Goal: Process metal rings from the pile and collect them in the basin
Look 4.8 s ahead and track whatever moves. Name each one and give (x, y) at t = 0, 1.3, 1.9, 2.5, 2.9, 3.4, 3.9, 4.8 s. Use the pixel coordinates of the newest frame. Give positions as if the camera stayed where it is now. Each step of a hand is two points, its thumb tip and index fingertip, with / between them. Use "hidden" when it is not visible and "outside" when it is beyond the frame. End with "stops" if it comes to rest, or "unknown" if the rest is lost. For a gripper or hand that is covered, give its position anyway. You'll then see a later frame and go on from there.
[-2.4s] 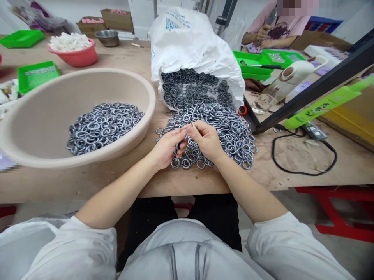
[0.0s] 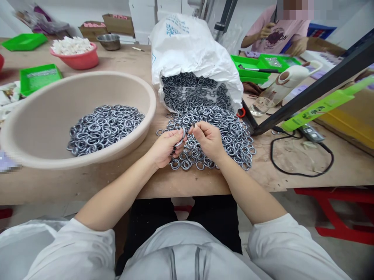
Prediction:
small white-handled blade: (196, 126) (201, 126) (194, 130) (187, 138) (186, 140) (195, 129) (193, 132) (196, 129)
left hand: (190, 130)/(185, 141) (180, 123)/(179, 135) (194, 130)/(186, 141) (185, 122)/(180, 139) (186, 123)/(180, 141) (191, 126)/(184, 141) (122, 113)/(114, 122) (191, 130)/(184, 142)
right hand: (190, 129)/(189, 138) (190, 124)/(191, 134) (187, 126)/(183, 134) (182, 140)/(190, 147) (180, 142)/(190, 149) (185, 128)/(189, 132) (192, 135)/(192, 134) (187, 132)/(185, 132)

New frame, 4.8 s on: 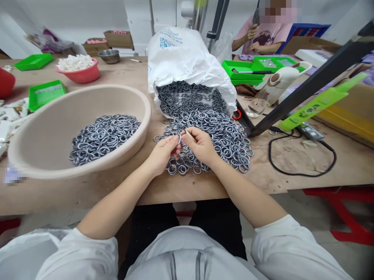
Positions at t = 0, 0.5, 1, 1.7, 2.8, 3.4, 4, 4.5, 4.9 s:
small white-handled blade: (189, 135) (183, 142) (186, 138) (191, 130) (184, 139) (176, 144) (176, 144) (177, 143) (181, 139)
bunch of gray metal rings: (179, 140) (175, 144) (178, 143) (183, 151) (176, 139) (170, 147) stops
left hand: (184, 136)/(179, 148) (180, 138)/(175, 147) (182, 141)/(177, 152) (184, 144)/(181, 158) (180, 134)/(180, 145) (177, 133)/(173, 144) (178, 135)/(175, 145) (178, 135)/(174, 145) (179, 136)/(175, 148)
right hand: (180, 139)/(180, 138) (178, 145)/(187, 150) (180, 140)/(189, 149) (185, 131)/(190, 142) (174, 142)/(174, 136) (174, 146)/(181, 151) (173, 148)/(182, 153) (173, 146)/(183, 151) (179, 137)/(186, 146)

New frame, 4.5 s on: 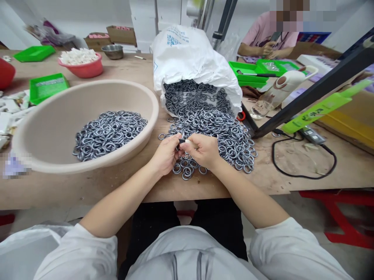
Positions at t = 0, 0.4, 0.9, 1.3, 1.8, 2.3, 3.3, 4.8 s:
small white-handled blade: (184, 141) (188, 137) (184, 145) (183, 145) (201, 132) (196, 137) (189, 138) (202, 131)
bunch of gray metal rings: (178, 145) (180, 145) (176, 133) (168, 140) (178, 150) (183, 140) (180, 142) (178, 149)
left hand: (186, 133)/(181, 143) (188, 134)/(182, 146) (177, 127)/(180, 130) (170, 128)/(174, 129) (185, 156)/(180, 154) (185, 137)/(181, 143) (186, 138)/(180, 146) (185, 132)/(184, 141)
right hand: (181, 144)/(189, 149) (187, 135)/(192, 144) (184, 147)/(184, 147) (185, 148)/(181, 145) (198, 135)/(195, 133) (185, 138)/(187, 143) (187, 138)/(190, 147) (189, 135)/(189, 134)

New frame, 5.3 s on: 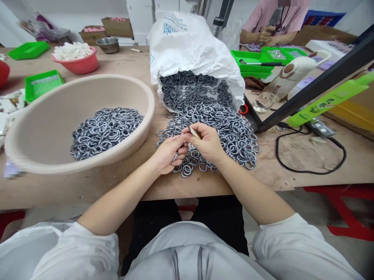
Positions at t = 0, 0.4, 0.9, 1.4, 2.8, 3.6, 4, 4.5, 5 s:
small white-handled blade: (194, 132) (185, 137) (195, 126) (208, 122) (196, 131) (185, 138) (185, 140) (190, 134) (200, 128)
bunch of gray metal rings: (178, 152) (174, 149) (178, 148) (178, 143) (180, 141) (178, 140) stops
left hand: (191, 132)/(184, 144) (186, 130)/(179, 139) (190, 133)/(183, 144) (188, 131)/(185, 140) (186, 130)/(181, 138) (185, 136)/(182, 146) (185, 136)/(181, 145) (187, 132)/(183, 142) (184, 136)/(185, 132)
right hand: (186, 132)/(186, 134) (181, 140)/(190, 146) (189, 127)/(195, 140) (200, 124)/(203, 125) (182, 136)/(187, 138) (183, 140)/(190, 146) (181, 142)/(190, 147) (182, 137)/(185, 134) (187, 130)/(191, 130)

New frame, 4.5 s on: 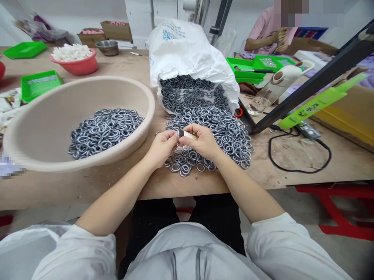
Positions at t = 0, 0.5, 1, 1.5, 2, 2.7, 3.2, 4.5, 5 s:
small white-handled blade: (188, 135) (198, 129) (193, 134) (193, 133) (186, 140) (194, 131) (196, 130) (195, 127) (189, 140)
bunch of gray metal rings: (178, 137) (176, 139) (179, 138) (179, 142) (177, 140) (170, 138) (177, 140) (177, 140) (178, 143)
left hand: (186, 132)/(182, 142) (182, 136)/(183, 132) (187, 134)/(181, 138) (190, 140)/(185, 139) (185, 135)/(180, 136) (175, 136)/(177, 126) (185, 136)/(182, 136) (189, 133)/(180, 140) (188, 134)/(179, 140)
right hand: (180, 137)/(183, 135) (185, 131)/(189, 131) (178, 143)/(187, 137) (184, 138)/(184, 137) (182, 141)/(189, 146) (186, 135)/(192, 133) (186, 129)/(183, 133) (187, 130)/(189, 136) (184, 144)/(194, 149)

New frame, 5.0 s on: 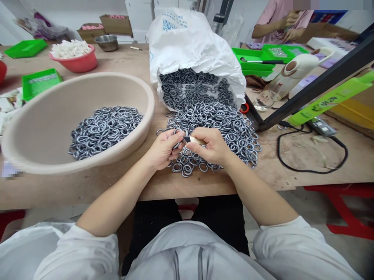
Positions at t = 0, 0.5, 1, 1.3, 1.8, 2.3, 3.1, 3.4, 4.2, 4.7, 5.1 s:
small white-handled blade: (191, 139) (192, 140) (199, 127) (199, 131) (215, 119) (212, 122) (207, 125) (201, 127) (191, 131) (196, 126) (191, 134)
bunch of gray metal rings: (179, 143) (177, 143) (177, 141) (179, 140) (100, 85) (103, 110) hidden hidden hidden hidden hidden
left hand: (190, 133)/(180, 140) (191, 136)/(181, 142) (192, 137)/(182, 142) (192, 137)/(183, 141) (127, 91)/(130, 100) (118, 115)/(116, 110) (183, 138)/(185, 138) (189, 128)/(190, 136) (193, 131)/(187, 140) (192, 127)/(189, 140) (186, 126)/(181, 135)
right hand: (185, 144)/(196, 148) (185, 146)/(199, 149) (192, 133)/(196, 138) (187, 137)/(187, 136) (205, 117)/(204, 127) (204, 119)/(202, 129) (195, 124)/(200, 133) (189, 128)/(192, 135) (183, 135)/(182, 132) (188, 128)/(188, 133) (186, 136)/(191, 143)

